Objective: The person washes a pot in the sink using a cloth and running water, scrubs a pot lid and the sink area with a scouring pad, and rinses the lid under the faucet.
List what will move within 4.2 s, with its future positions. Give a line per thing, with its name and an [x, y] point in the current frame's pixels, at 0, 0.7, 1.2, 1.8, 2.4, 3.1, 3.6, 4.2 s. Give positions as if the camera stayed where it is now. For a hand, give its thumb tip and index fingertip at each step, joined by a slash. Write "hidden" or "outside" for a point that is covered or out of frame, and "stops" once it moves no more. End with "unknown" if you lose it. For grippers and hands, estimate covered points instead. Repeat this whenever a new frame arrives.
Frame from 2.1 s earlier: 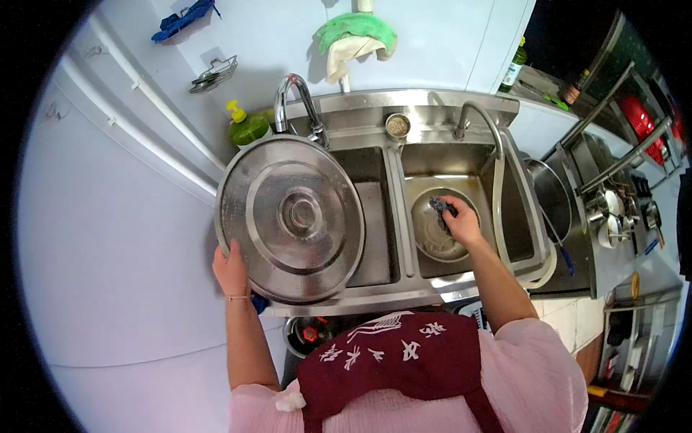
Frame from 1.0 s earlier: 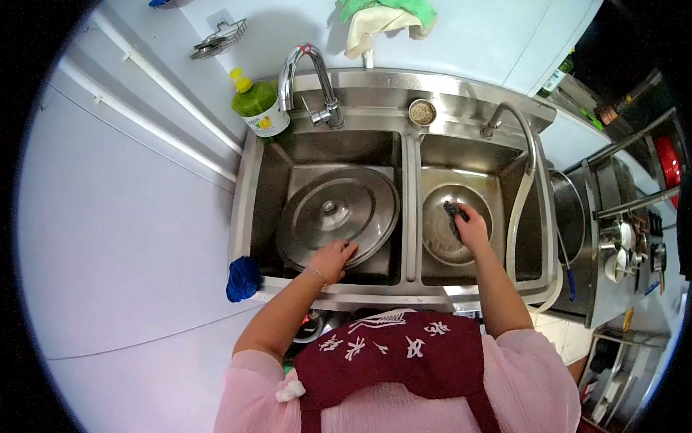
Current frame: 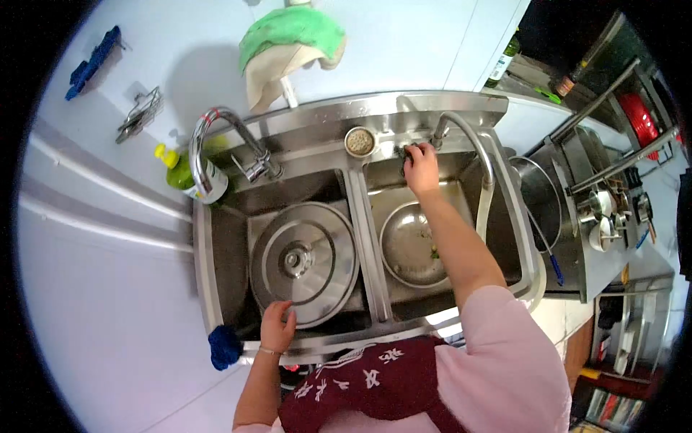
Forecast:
steel wool scouring pad: [410, 153] [366, 150] [369, 149] [392, 110] [379, 102] [340, 133] [337, 136] [507, 205]
perforated steel strainer cup: [359, 142] [314, 147] [316, 149] [294, 221] [290, 251] [306, 255] [296, 270] [336, 277]
left hand: [295, 313]/[291, 303] [319, 157]/[302, 158] [310, 156]/[309, 153] [288, 223]/[289, 215] [283, 254]/[283, 247] [301, 256]/[298, 248] [289, 271]/[292, 262] [326, 278]/[326, 265]
right hand: [410, 160]/[410, 149] [377, 155]/[375, 144] [377, 153]/[373, 146] [394, 120]/[393, 108] [371, 120]/[365, 102] [349, 132]/[355, 133] [342, 135]/[345, 139] [514, 209]/[508, 193]

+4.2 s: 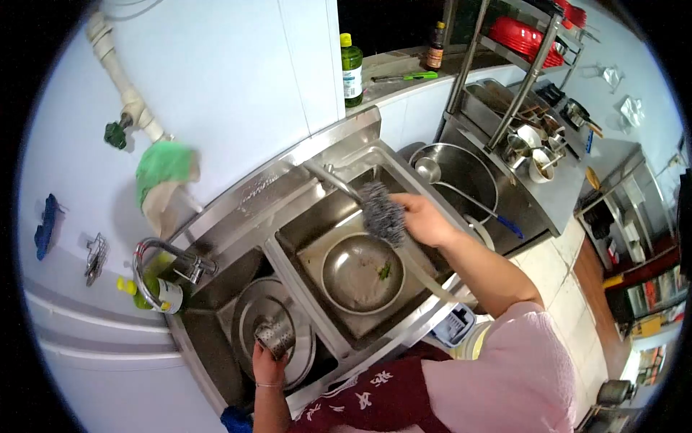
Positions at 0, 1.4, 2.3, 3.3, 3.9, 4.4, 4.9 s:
steel wool scouring pad: [382, 213] [363, 139] [366, 120] [298, 158] [274, 172] [345, 146] [346, 149]
perforated steel strainer cup: [275, 336] [297, 318] [299, 298] [301, 297] [294, 299] [295, 307] [295, 305]
left hand: [270, 338]/[268, 329] [291, 317]/[289, 313] [296, 294]/[294, 293] [298, 296]/[294, 292] [290, 300]/[286, 294] [291, 308]/[288, 301] [291, 306]/[288, 299]
right hand: [388, 214]/[379, 202] [373, 144]/[368, 131] [364, 122]/[361, 118] [306, 160]/[294, 158] [286, 167]/[271, 173] [355, 154]/[339, 150] [356, 156]/[352, 152]

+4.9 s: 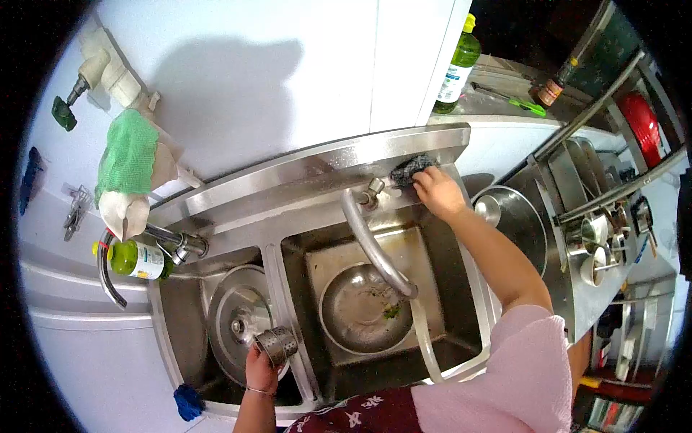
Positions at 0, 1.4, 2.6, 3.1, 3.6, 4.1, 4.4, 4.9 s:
steel wool scouring pad: [410, 171] [375, 165] [428, 172] [422, 181] [449, 164] [420, 197] [457, 243] [357, 339]
perforated steel strainer cup: [276, 345] [294, 340] [289, 345] [291, 347] [294, 346] [292, 348] [284, 355] [245, 366]
left hand: [271, 345]/[270, 334] [294, 338]/[293, 327] [292, 347]/[289, 334] [294, 347]/[292, 336] [298, 345]/[296, 334] [296, 353]/[293, 340] [278, 367]/[277, 353] [228, 381]/[228, 371]
right hand: [419, 186]/[416, 178] [363, 183]/[371, 186] [438, 163]/[430, 162] [427, 190]/[429, 172] [453, 168]/[459, 160] [431, 204]/[429, 191] [459, 248]/[459, 233] [366, 341]/[363, 328]

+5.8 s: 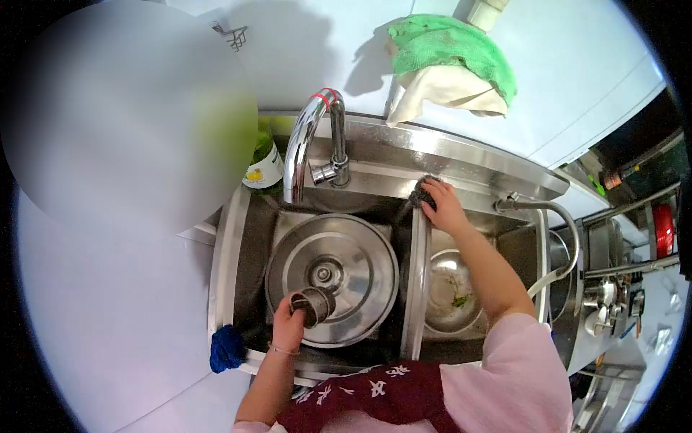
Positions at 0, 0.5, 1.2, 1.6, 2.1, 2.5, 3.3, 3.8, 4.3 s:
steel wool scouring pad: [425, 193] [359, 123] [386, 181] [448, 203] [448, 202] [400, 205] [324, 228] [250, 170] [245, 182]
perforated steel strainer cup: [313, 306] [322, 303] [340, 259] [394, 187] [409, 177] stops
green dish soap bottle with yellow pump: [259, 162] [259, 162] [259, 162] [259, 162] [259, 162] [246, 151] [238, 176] [195, 265] [200, 255]
left hand: [301, 310]/[302, 294] [311, 304]/[314, 290] [329, 262]/[333, 247] [387, 191]/[389, 182] [403, 188]/[392, 177] [254, 164]/[220, 156] [223, 162]/[205, 158] [169, 272]/[154, 253] [169, 259]/[162, 248]
right hand: [426, 199]/[424, 184] [364, 152]/[352, 141] [391, 193]/[392, 174] [447, 217]/[447, 197] [447, 217]/[447, 197] [409, 214]/[403, 192] [337, 236]/[328, 217] [253, 179]/[246, 163] [253, 196]/[246, 179]

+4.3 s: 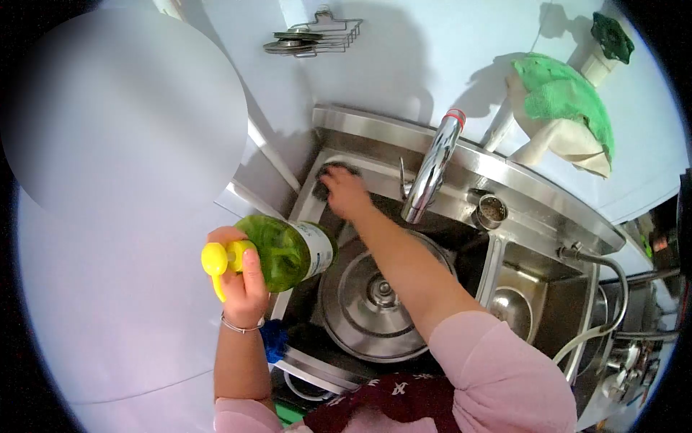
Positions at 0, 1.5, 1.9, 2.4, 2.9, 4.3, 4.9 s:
steel wool scouring pad: [330, 180] [415, 215] [428, 209] [408, 274] [410, 246] stops
green dish soap bottle with yellow pump: [283, 252] [350, 152] [338, 156] stops
dark blue cloth: [274, 340] [274, 340] [274, 340] [270, 342] [284, 333] [430, 352] [504, 263]
left hand: [247, 250]/[240, 236] [334, 126]/[315, 116] [323, 269]/[311, 249] [278, 355]/[258, 328] [284, 342]/[268, 321] [448, 368]/[434, 340] [511, 280]/[519, 250]
right hand: [335, 195]/[330, 176] [420, 233]/[410, 214] [434, 238]/[427, 219] [415, 293]/[408, 277] [424, 307]/[429, 286] unknown

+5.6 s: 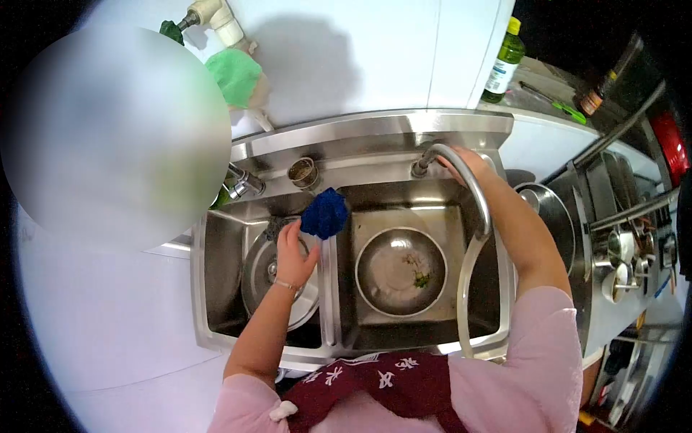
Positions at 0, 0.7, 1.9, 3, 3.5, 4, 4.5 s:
translucent rubber hose: [464, 303] [464, 303] [487, 338] [439, 387] [414, 388] [400, 340] [394, 335]
left hand: [315, 246]/[298, 221] [306, 290]/[299, 273] [369, 295]/[375, 279] [424, 386]/[434, 380] [402, 385]/[409, 381] [413, 253]/[414, 245] [440, 173]/[438, 144]
right hand: [451, 164]/[443, 151] [434, 155]/[431, 148] [534, 327]/[533, 319] [496, 376]/[499, 366] [497, 382]/[493, 380] [483, 382]/[477, 383] [482, 380]/[476, 380]

